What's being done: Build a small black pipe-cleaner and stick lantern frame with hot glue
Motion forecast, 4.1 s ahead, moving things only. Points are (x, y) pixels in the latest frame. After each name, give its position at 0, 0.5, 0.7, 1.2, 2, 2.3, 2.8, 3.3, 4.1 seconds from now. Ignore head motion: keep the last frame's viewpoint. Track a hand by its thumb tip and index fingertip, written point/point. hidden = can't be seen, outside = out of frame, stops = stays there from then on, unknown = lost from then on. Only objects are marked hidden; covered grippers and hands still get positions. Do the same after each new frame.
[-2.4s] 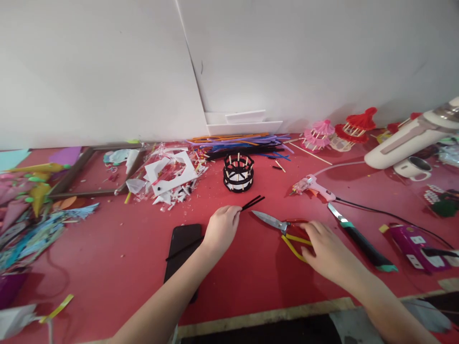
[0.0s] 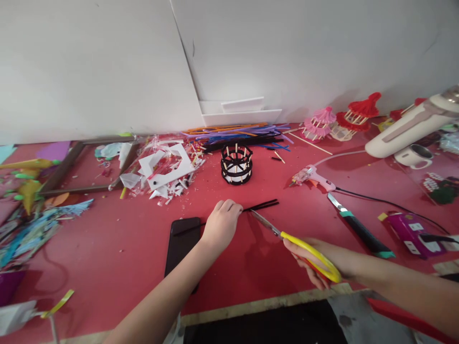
yellow and red handled scissors: (294, 243) (282, 249) (280, 247) (280, 248) (309, 264) (305, 262) (302, 256) (299, 255) (289, 252)
long black pipe cleaner: (226, 217) (226, 216) (226, 216) (215, 219) (217, 219) (240, 218) (240, 214) (247, 216) (244, 214)
left hand: (238, 210)/(241, 212) (237, 211)/(240, 212) (237, 211)/(240, 212) (237, 210)/(240, 212) (215, 219)/(217, 221) (236, 217)/(239, 219) (231, 216)/(232, 216) stops
right hand: (279, 240)/(292, 259) (268, 241)/(276, 269) (268, 241)/(274, 267) (264, 245)/(269, 269) (294, 260)/(298, 286) (290, 256)/(300, 286) (286, 250)/(295, 281) (286, 250)/(292, 282) (275, 244)/(287, 276)

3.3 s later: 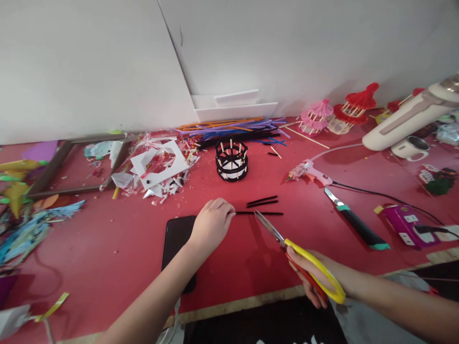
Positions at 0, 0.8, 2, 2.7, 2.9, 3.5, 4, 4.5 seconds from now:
yellow and red handled scissors: (296, 250) (286, 248) (282, 248) (285, 245) (290, 248) (306, 251) (312, 244) (304, 249)
long black pipe cleaner: (244, 213) (240, 211) (240, 211) (235, 212) (235, 211) (247, 207) (251, 205) (252, 203)
left hand: (231, 212)/(233, 215) (229, 212)/(231, 215) (229, 212)/(231, 215) (229, 212)/(231, 215) (229, 212)/(230, 214) (241, 212)/(242, 208) (241, 209)/(244, 210) (239, 205)/(245, 207)
right hand: (282, 246)/(289, 277) (271, 241)/(284, 271) (266, 244)/(272, 270) (270, 243)/(281, 269) (278, 243)/(287, 270) (291, 247)/(297, 275) (299, 238)/(311, 266) (291, 244)/(305, 275)

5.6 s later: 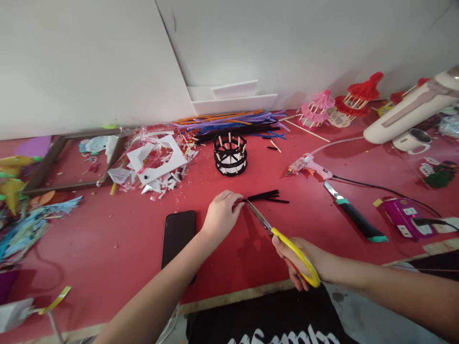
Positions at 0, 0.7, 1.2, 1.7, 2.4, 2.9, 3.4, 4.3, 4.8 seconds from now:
yellow and red handled scissors: (282, 239) (282, 240) (281, 238) (285, 183) (288, 139) stops
pink hot glue gun: (308, 164) (308, 164) (308, 164) (308, 164) (308, 164) (306, 165) (329, 162) (315, 182) (307, 184)
black pipe-cleaner and stick lantern frame: (230, 155) (230, 155) (230, 155) (230, 155) (228, 157) (225, 162) (230, 181) (238, 218) (241, 209)
long black pipe cleaner: (248, 199) (239, 202) hidden hidden hidden hidden hidden hidden hidden
left hand: (240, 203)/(243, 200) (240, 202)/(244, 203) (240, 203)/(243, 204) (174, 176)/(180, 175) (239, 178)/(210, 147) (235, 178)/(211, 151) (239, 201)/(204, 170) (250, 234)/(219, 196) (249, 237)/(232, 189)

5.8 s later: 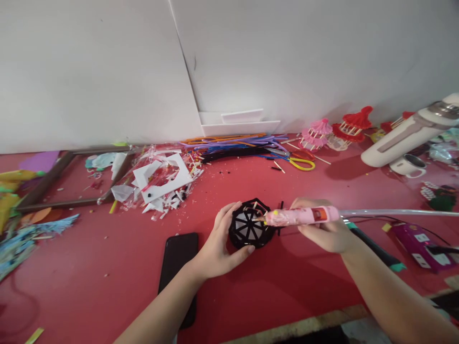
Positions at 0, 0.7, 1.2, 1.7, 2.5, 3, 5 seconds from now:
pink hot glue gun: (303, 216) (275, 215) (272, 214) (279, 213) (312, 206) (312, 205) (314, 193)
left hand: (251, 248)/(243, 207) (250, 247)/(243, 206) (250, 247)/(243, 206) (250, 247)/(243, 207) (250, 246)/(243, 208) (249, 246)/(242, 207) (232, 323)/(178, 221)
right hand: (297, 224)/(305, 227) (287, 221)/(295, 222) (287, 220)/(295, 222) (294, 218)/(300, 221) (315, 219)/(325, 224) (315, 219)/(321, 222) (289, 209)/(285, 213)

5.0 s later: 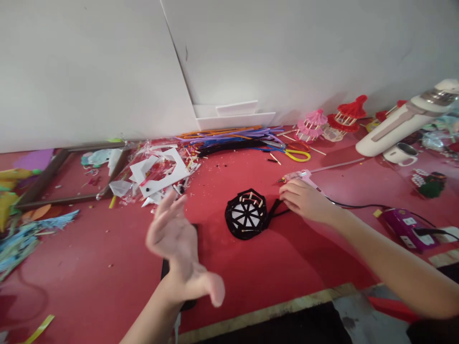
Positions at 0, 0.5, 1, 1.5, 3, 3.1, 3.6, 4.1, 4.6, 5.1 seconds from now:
short black pipe-cleaner piece: (281, 212) (276, 211) (249, 209) stops
left hand: (228, 298)/(175, 209) (250, 230)/(248, 215) (221, 211)/(221, 216) (216, 206)/(219, 211) (217, 207)/(222, 212) (217, 208)/(222, 212) (218, 209)/(221, 215) stops
right hand: (284, 199)/(280, 203) (299, 208)/(288, 207) (276, 206)/(271, 207) (276, 197)/(277, 202) (270, 204)/(273, 208) stops

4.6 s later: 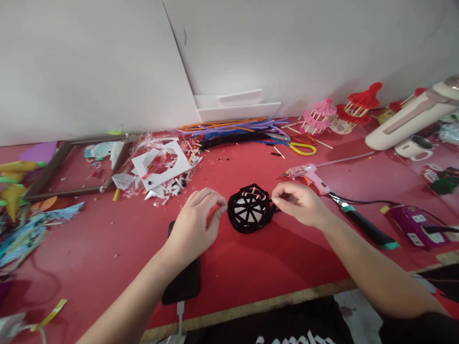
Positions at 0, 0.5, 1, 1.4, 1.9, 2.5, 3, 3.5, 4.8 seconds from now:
short black pipe-cleaner piece: (250, 203) (249, 202) (248, 203) (249, 200) (249, 202) (252, 213) (252, 212) (253, 213) (248, 207)
left hand: (220, 205)/(224, 210) (220, 206)/(224, 210) (223, 224)/(230, 188) (223, 228)/(216, 198) (244, 225)/(230, 188) (254, 236)/(234, 195) (250, 233)/(233, 195) (254, 241)/(235, 199) (262, 227)/(222, 198)
right hand: (273, 201)/(274, 204) (272, 199)/(274, 202) (266, 225)/(272, 219) (278, 201)/(266, 189) (254, 247)/(262, 169) (261, 248)/(258, 177) (257, 245)/(256, 176) (264, 238)/(266, 235) (264, 229)/(263, 232)

